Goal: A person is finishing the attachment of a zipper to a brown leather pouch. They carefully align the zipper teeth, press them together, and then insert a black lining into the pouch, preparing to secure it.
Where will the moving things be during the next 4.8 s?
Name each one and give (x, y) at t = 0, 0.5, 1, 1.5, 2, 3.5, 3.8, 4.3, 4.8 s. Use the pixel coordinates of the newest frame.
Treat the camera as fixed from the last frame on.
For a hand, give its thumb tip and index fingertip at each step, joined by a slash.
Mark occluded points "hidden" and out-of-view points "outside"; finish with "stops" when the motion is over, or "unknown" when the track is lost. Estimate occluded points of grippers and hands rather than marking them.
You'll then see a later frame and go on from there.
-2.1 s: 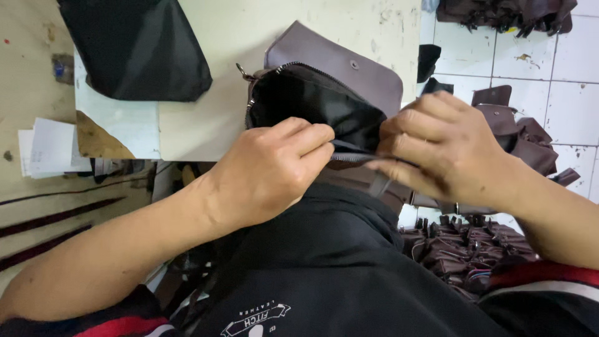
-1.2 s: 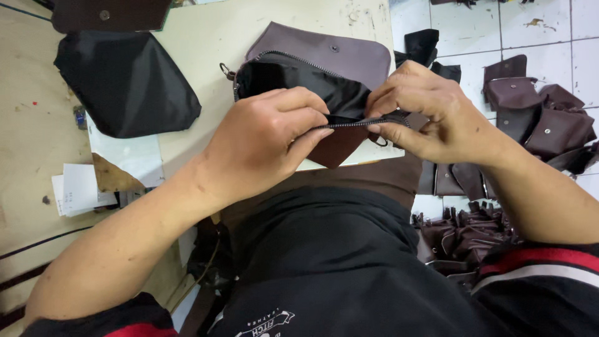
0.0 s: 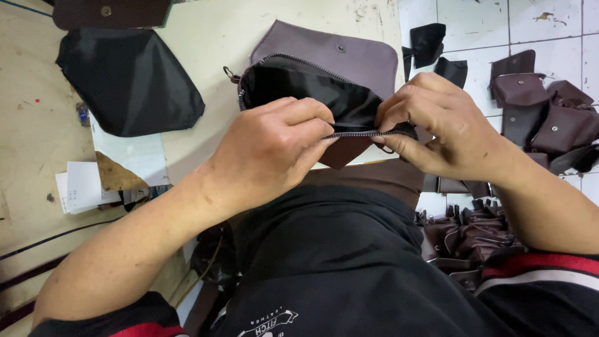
brown leather zipper pouch with black lining: (321, 94) (320, 95) (321, 93) (323, 93) (321, 95) (325, 99) (328, 95) (333, 88) (334, 88)
left hand: (331, 138)/(325, 136) (329, 138)/(327, 137) (321, 132)/(313, 129) (324, 127)/(317, 127) (322, 131)/(313, 137) (280, 106)/(258, 119) (283, 108)/(277, 115) (320, 124)/(324, 119) (322, 131)/(309, 125)
right hand: (378, 141)/(386, 131) (368, 141)/(371, 130) (381, 120)/(386, 112) (377, 123)/(384, 114) (370, 129)/(372, 121) (402, 139)/(408, 128) (397, 135)/(405, 117) (393, 126)/(394, 107) (398, 123)/(410, 108)

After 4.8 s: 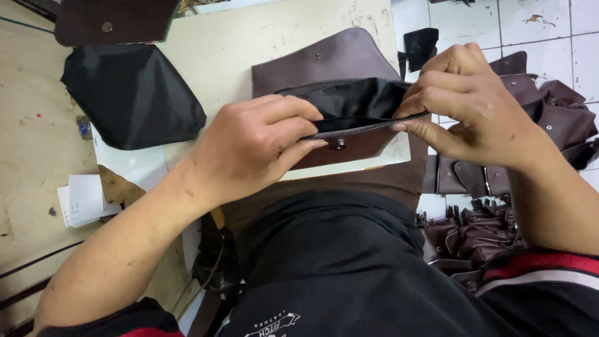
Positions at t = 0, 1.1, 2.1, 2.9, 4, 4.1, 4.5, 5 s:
brown leather zipper pouch with black lining: (332, 99) (329, 99) (326, 104) stops
left hand: (323, 142)/(309, 136) (302, 132)/(295, 135) (300, 133)/(293, 136) (299, 134)/(293, 136) (299, 136)/(292, 139) (299, 137)/(291, 140) (301, 144)/(296, 147) (292, 142)/(288, 155)
right hand: (396, 131)/(406, 116) (392, 129)/(384, 111) (386, 125)/(377, 112) (391, 125)/(380, 115) (393, 127)/(387, 112) (392, 125)/(385, 113) (395, 133)/(390, 124) (384, 137)/(381, 128)

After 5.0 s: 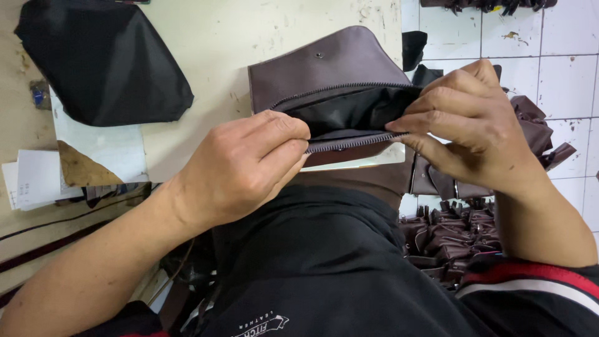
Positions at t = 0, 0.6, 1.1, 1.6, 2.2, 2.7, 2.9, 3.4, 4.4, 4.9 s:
brown leather zipper pouch with black lining: (337, 101) (328, 102) (325, 107) (329, 113) (332, 105) (322, 98) (309, 99) (308, 97) (310, 98) (304, 101)
left hand: (302, 135)/(296, 149) (296, 132)/(293, 150) (295, 133)/(293, 151) (293, 144)/(288, 167) (269, 116)/(268, 146) (295, 146)/(286, 132) (293, 147)/(282, 130) (289, 137)/(284, 131) (290, 138)/(275, 140) (290, 156)/(274, 141)
right hand: (394, 137)/(392, 127) (381, 124)/(389, 127) (365, 131)/(369, 133) (341, 149)/(352, 151) (355, 140)/(371, 155) (335, 146)/(328, 133) (321, 137)/(314, 131) (332, 131)/(311, 126) (315, 145)/(303, 142) (312, 147)/(288, 144)

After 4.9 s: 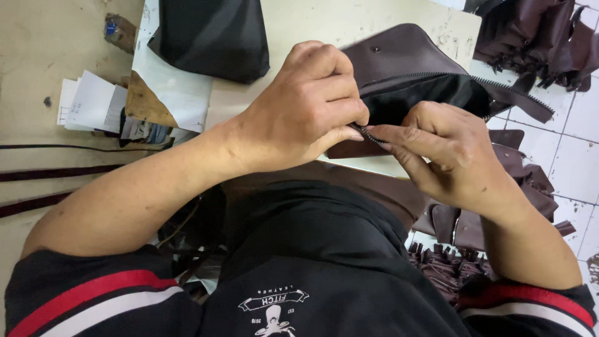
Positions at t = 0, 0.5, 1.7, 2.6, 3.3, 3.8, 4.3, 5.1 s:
brown leather zipper pouch with black lining: (401, 92) (403, 91) (415, 112) (430, 78) (423, 76) (429, 72) (434, 72) (427, 72)
left hand: (363, 140)/(361, 120) (369, 141)/(369, 124) (407, 150)/(394, 159) (430, 102)/(439, 113) (402, 89)/(438, 106) (405, 89)/(460, 108) (433, 100)/(459, 79) (440, 87)/(445, 87)
right hand: (390, 136)/(371, 126) (394, 146)/(395, 135) (448, 155)/(470, 186) (474, 123)/(466, 119) (485, 112)/(466, 106) (482, 112)/(468, 113) (479, 135)/(471, 107) (479, 92)/(480, 96)

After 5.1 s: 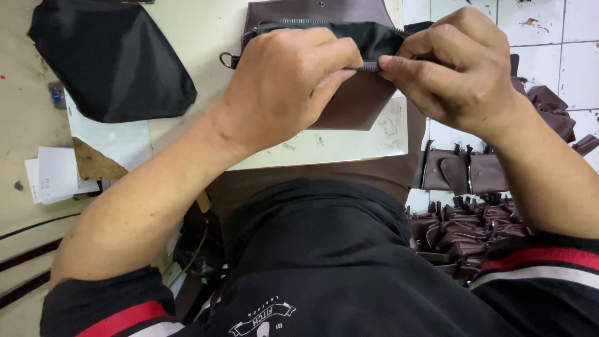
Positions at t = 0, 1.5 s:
brown leather zipper pouch with black lining: (326, 58) (301, 61)
left hand: (343, 70)/(346, 69) (283, 60)/(274, 50)
right hand: (388, 61)/(390, 65) (323, 51)/(324, 53)

